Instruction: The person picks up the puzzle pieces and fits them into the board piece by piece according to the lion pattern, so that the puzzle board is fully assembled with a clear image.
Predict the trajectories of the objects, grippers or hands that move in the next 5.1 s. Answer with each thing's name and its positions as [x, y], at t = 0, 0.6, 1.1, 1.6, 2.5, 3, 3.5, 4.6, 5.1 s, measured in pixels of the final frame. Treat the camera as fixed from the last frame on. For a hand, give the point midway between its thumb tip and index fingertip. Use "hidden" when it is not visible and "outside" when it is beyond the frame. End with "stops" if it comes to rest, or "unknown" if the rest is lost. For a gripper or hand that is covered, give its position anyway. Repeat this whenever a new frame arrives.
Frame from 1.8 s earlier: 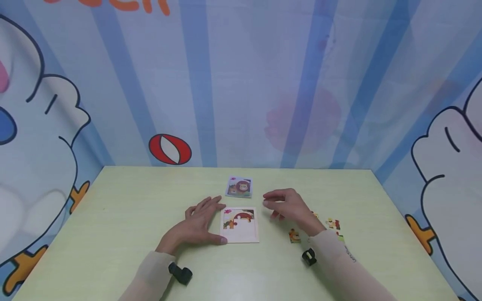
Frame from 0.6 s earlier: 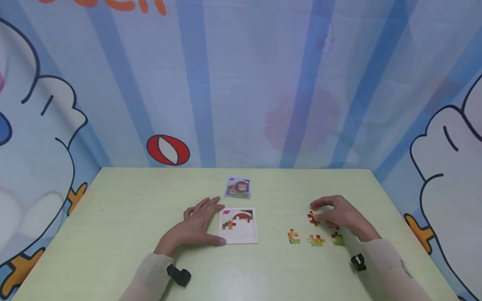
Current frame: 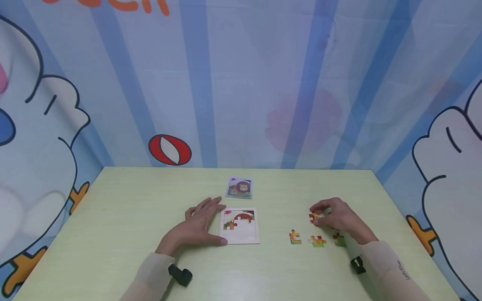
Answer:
red lion mane puzzle piece: [315, 218] [315, 216] [311, 209] [300, 209] [280, 209] [270, 210] [257, 215] [240, 223] [239, 224]
right hand: [305, 211] [307, 209] [305, 200] [296, 199] [277, 201] [268, 202] [257, 207] [241, 213] [240, 215]

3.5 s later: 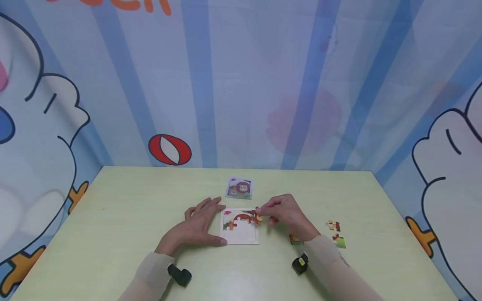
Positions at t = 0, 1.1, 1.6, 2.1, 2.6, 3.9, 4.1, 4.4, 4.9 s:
red lion mane puzzle piece: [257, 216] [240, 223] stops
lion face puzzle piece: [334, 226] [334, 226] [334, 226] [334, 226] [334, 226] [334, 226] [333, 225] [332, 224] [326, 219]
right hand: [256, 207] [240, 214] [239, 215] [240, 213] [267, 201] [328, 216] [327, 218] [328, 218] [323, 213]

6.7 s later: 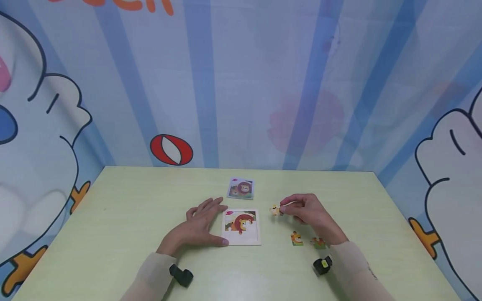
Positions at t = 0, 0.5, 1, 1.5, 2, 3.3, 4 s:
lion face puzzle piece: [277, 211] [263, 215] [254, 220] [250, 224] stops
right hand: [277, 204] [264, 207] [255, 212] [250, 214] [251, 215] [258, 211] [289, 223]

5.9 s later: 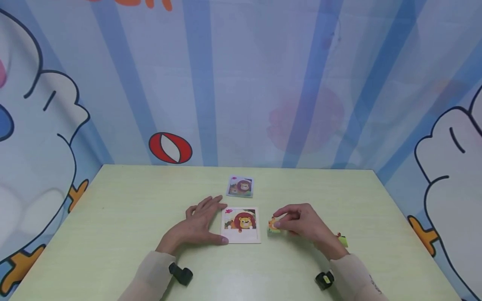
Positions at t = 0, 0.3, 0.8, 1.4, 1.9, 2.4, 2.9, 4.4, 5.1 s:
orange lion cub corner puzzle piece: [274, 225] [261, 223] [244, 223] [232, 228] [230, 231] stops
right hand: [271, 216] [258, 215] [244, 215] [233, 221] [231, 224] [231, 225] [233, 225] [296, 216] [313, 232]

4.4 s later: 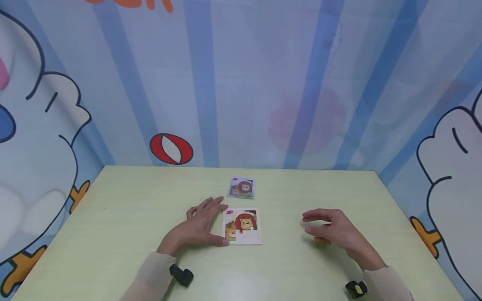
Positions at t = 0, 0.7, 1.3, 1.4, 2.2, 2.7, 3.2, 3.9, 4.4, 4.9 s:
orange and green edge puzzle piece: [321, 242] [321, 242] [321, 240] [320, 240] [297, 235] [282, 233] [265, 232] [248, 233] [240, 234] [240, 234]
right hand: [297, 217] [314, 233] [316, 234] [316, 234] [294, 225] [281, 223] [265, 222] [249, 224] [242, 224] [243, 225]

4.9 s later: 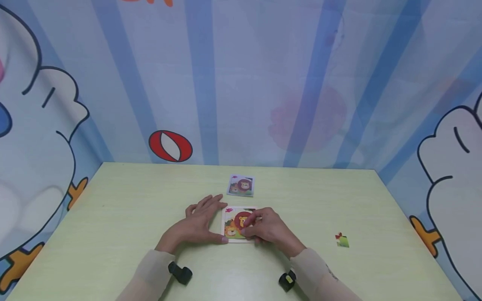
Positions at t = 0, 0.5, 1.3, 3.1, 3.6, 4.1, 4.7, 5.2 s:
right hand: [242, 224] [243, 225] [244, 226] [290, 210] [320, 211] [333, 226] [332, 230] [326, 226]

